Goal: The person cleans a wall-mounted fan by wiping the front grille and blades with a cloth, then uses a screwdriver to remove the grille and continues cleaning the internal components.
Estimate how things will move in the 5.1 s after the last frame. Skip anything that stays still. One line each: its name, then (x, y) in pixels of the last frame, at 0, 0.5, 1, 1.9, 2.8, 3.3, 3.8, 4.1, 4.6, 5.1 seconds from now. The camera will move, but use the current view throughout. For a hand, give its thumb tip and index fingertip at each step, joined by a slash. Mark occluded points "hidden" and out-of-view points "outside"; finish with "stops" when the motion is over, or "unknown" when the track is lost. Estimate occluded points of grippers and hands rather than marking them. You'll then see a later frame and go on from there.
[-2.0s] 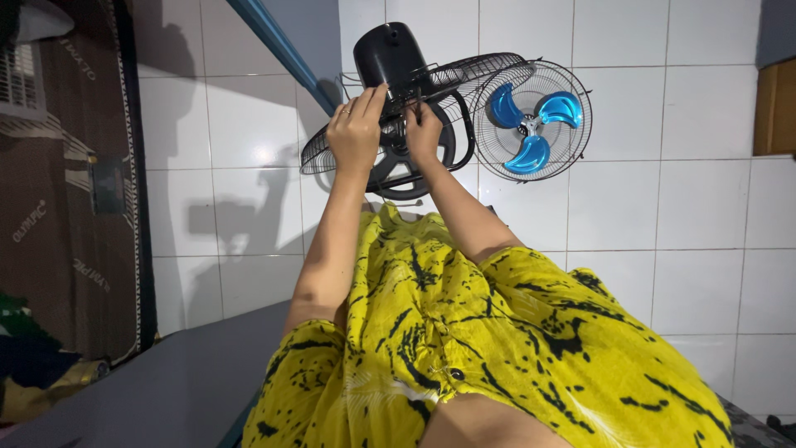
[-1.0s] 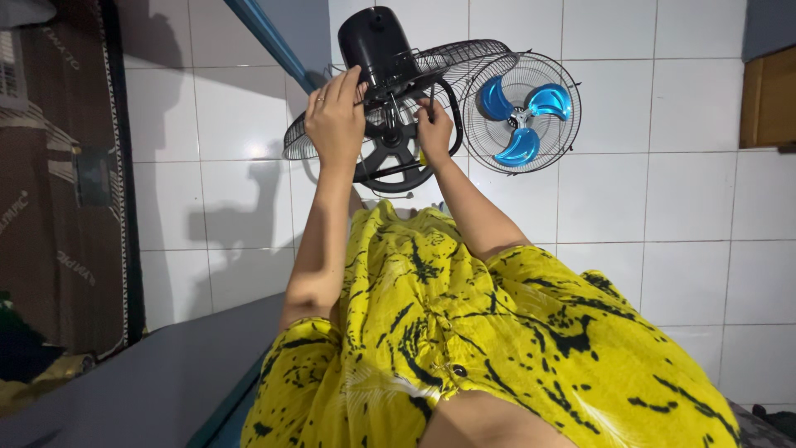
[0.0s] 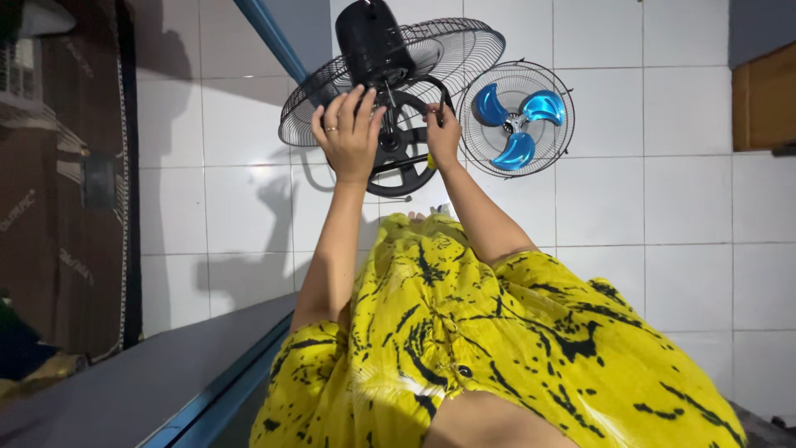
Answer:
yellow-handled screwdriver: (437, 134) (446, 172) (464, 210) (500, 226) (504, 215) (487, 220) (472, 232) (466, 237) (461, 247) (458, 244)
left hand: (382, 109)/(370, 91) (388, 155)/(377, 140) (405, 189)/(395, 171) (456, 186)/(452, 168) (462, 173)/(461, 161) (454, 189)/(454, 180) (447, 203)/(448, 197) (443, 210)/(443, 204) (439, 213)/(438, 208) (437, 212)/(436, 210)
right hand: (431, 111)/(429, 107) (443, 154)/(441, 148) (466, 194)/(463, 186) (504, 213)/(502, 208) (506, 203)/(505, 199) (489, 210)/(488, 206) (473, 223)/(471, 222) (468, 227)/(467, 225) (462, 236)/(463, 235) (459, 233)/(459, 232)

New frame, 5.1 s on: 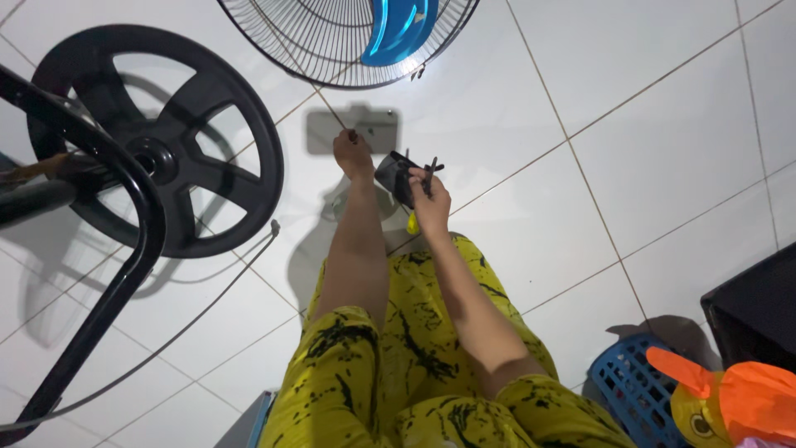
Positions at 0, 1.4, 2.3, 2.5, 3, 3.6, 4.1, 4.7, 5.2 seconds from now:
yellow-handled screwdriver: (423, 199) (406, 188) (372, 343) (370, 394) (337, 412) (230, 326) (158, 273) (51, 262) outside
small metal screw: (353, 134) (353, 146) (330, 309) (330, 359) (292, 373) hidden hidden hidden hidden
left hand: (358, 136)/(353, 132) (346, 144)/(353, 144) (325, 281)/(334, 277) (324, 323)/(336, 320) (287, 345)/(301, 331) (62, 392)/(48, 387) outside outside outside
right hand: (413, 179)/(412, 172) (389, 166)/(389, 154) (338, 344)/(326, 327) (341, 396)/(324, 388) (304, 412)/(285, 405) (163, 319)/(170, 295) (78, 237)/(89, 220) outside outside

